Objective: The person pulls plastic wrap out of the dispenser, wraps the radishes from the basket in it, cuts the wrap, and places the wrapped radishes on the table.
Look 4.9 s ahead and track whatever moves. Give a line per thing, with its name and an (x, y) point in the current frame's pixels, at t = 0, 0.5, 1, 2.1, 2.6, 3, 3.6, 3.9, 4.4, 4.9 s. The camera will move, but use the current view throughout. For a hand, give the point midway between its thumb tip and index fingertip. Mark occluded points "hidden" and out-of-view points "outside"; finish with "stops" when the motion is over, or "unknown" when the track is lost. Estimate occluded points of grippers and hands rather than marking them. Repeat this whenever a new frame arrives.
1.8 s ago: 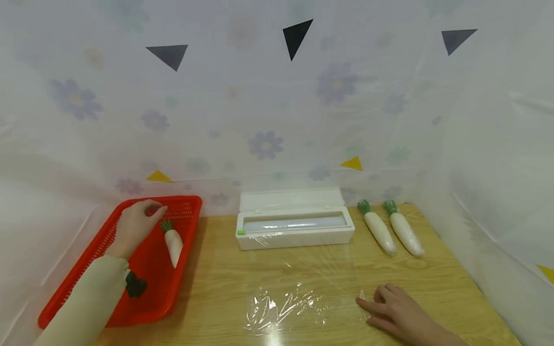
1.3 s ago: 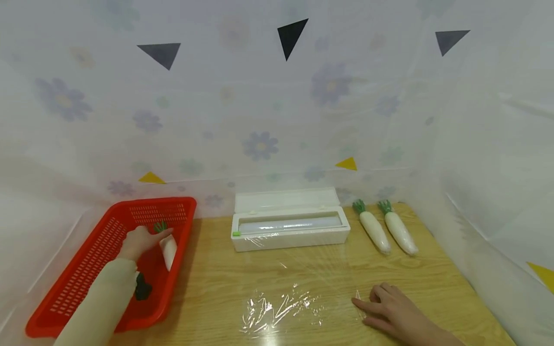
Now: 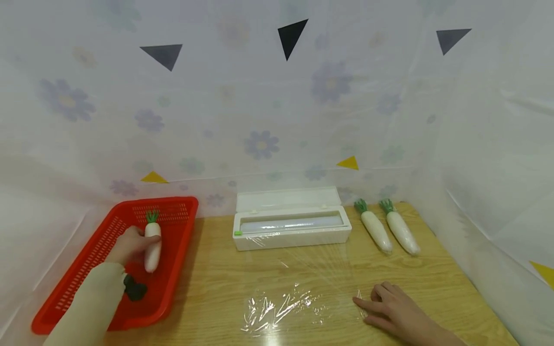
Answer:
white radish with green leaves: (152, 244) (157, 225) (234, 246) (310, 295) (310, 294) (311, 296) (312, 292) (312, 297) (310, 290) (310, 292)
left hand: (155, 239) (161, 221) (239, 246) (307, 297) (310, 296) (309, 295) (308, 293) (308, 296) (305, 290) (304, 291)

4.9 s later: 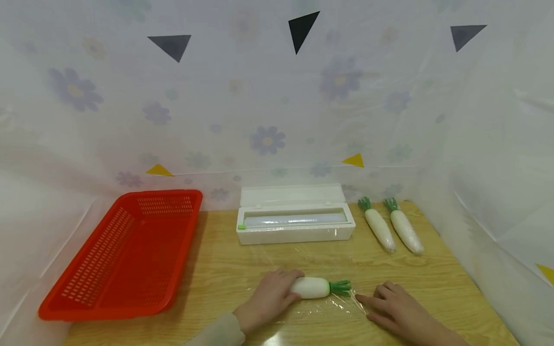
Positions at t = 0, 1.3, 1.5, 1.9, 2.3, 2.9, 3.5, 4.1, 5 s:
white radish with green leaves: (312, 287) (310, 281) (310, 281) (310, 281) (310, 281) (310, 281) (309, 281) (308, 282) (307, 276)
sheet of clear plastic wrap: (306, 277) (305, 279) (306, 280) (306, 275) (305, 269) stops
left hand: (306, 287) (271, 326) (272, 326) (271, 311) (267, 282) (261, 275) (300, 278) (299, 283) (296, 278)
right hand: (363, 306) (364, 316) (362, 310) (365, 299) (358, 276) (358, 262) (320, 278) (320, 283) (319, 274)

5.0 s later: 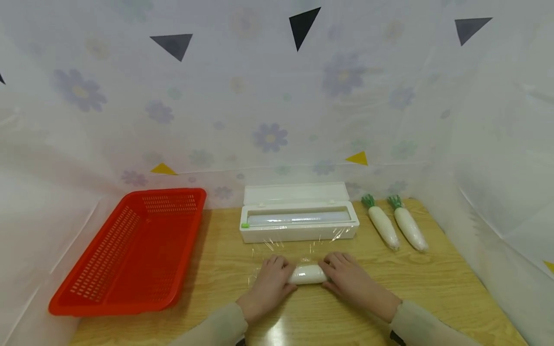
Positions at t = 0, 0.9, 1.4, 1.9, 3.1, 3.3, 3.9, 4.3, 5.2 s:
white radish with green leaves: (310, 274) (307, 261) (305, 254) (304, 252) (301, 257) stops
sheet of clear plastic wrap: (306, 263) (302, 255) (303, 249) (299, 248) (282, 257) stops
small green slide cutter: (245, 226) (245, 226) (245, 226) (245, 226) (245, 226) (245, 226) (245, 226) (244, 228) (259, 226)
left hand: (299, 276) (294, 261) (291, 254) (290, 251) (255, 226) stops
right hand: (322, 272) (321, 258) (321, 254) (320, 252) (306, 239) (296, 235) (258, 227) (249, 228) (265, 226)

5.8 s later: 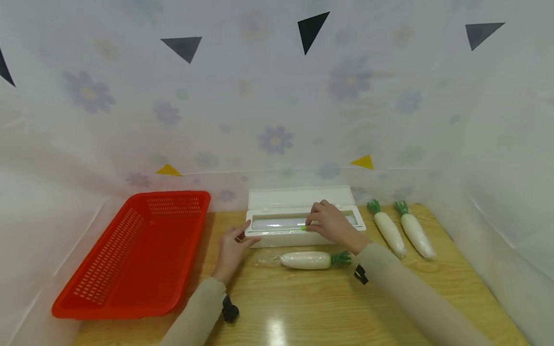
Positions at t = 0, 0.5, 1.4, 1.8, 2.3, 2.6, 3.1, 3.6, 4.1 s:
small green slide cutter: (304, 228) (336, 227) (354, 226) (358, 225) stops
left hand: (257, 230) (258, 229) (257, 228) (257, 228) (257, 228) (253, 226) (287, 246) (303, 260) (299, 257)
right hand: (308, 229) (340, 227) (359, 226) (363, 227) (365, 227) (364, 227) (334, 244) (323, 258) (322, 261)

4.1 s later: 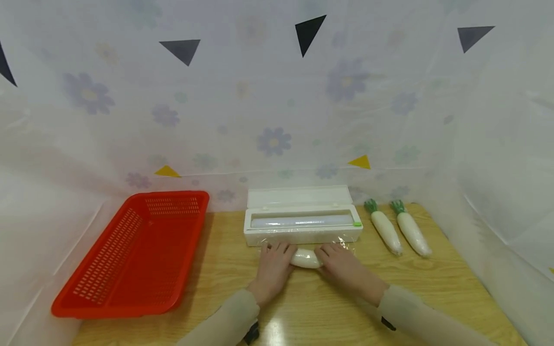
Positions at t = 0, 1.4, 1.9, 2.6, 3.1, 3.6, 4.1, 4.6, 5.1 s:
white radish with green leaves: (308, 259) (310, 297) (309, 294) (307, 287) (305, 277) (303, 270) (302, 263) (302, 264) (308, 283)
sheet of clear plastic wrap: (306, 253) (303, 288) (303, 286) (302, 284) (301, 276) (299, 270) (298, 263) (299, 264) (303, 284)
left hand: (297, 256) (296, 300) (295, 297) (289, 287) (288, 280) (285, 273) (284, 266) (282, 270) (283, 290)
right hand: (319, 259) (320, 296) (320, 296) (319, 287) (319, 277) (317, 269) (315, 265) (318, 264) (320, 281)

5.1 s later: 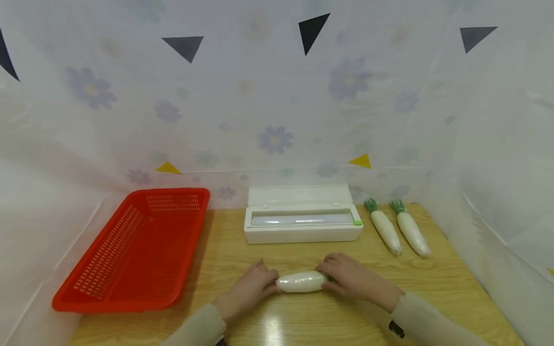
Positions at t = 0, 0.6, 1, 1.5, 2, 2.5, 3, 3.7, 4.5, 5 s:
white radish with green leaves: (307, 282) (307, 276) (305, 271) (305, 271) (306, 271) (305, 270) (305, 272) (308, 274) stops
sheet of clear plastic wrap: (302, 282) (302, 276) (300, 271) (300, 271) (301, 271) (301, 270) (302, 272) (305, 274) (309, 271) (310, 272)
left hand: (282, 287) (281, 275) (278, 272) (271, 271) (283, 263) (287, 261) (292, 265) (297, 268) (295, 265) (294, 264)
right hand: (319, 279) (318, 273) (317, 270) (318, 269) (317, 270) (317, 270) (317, 270) (318, 272) (345, 266) (350, 268)

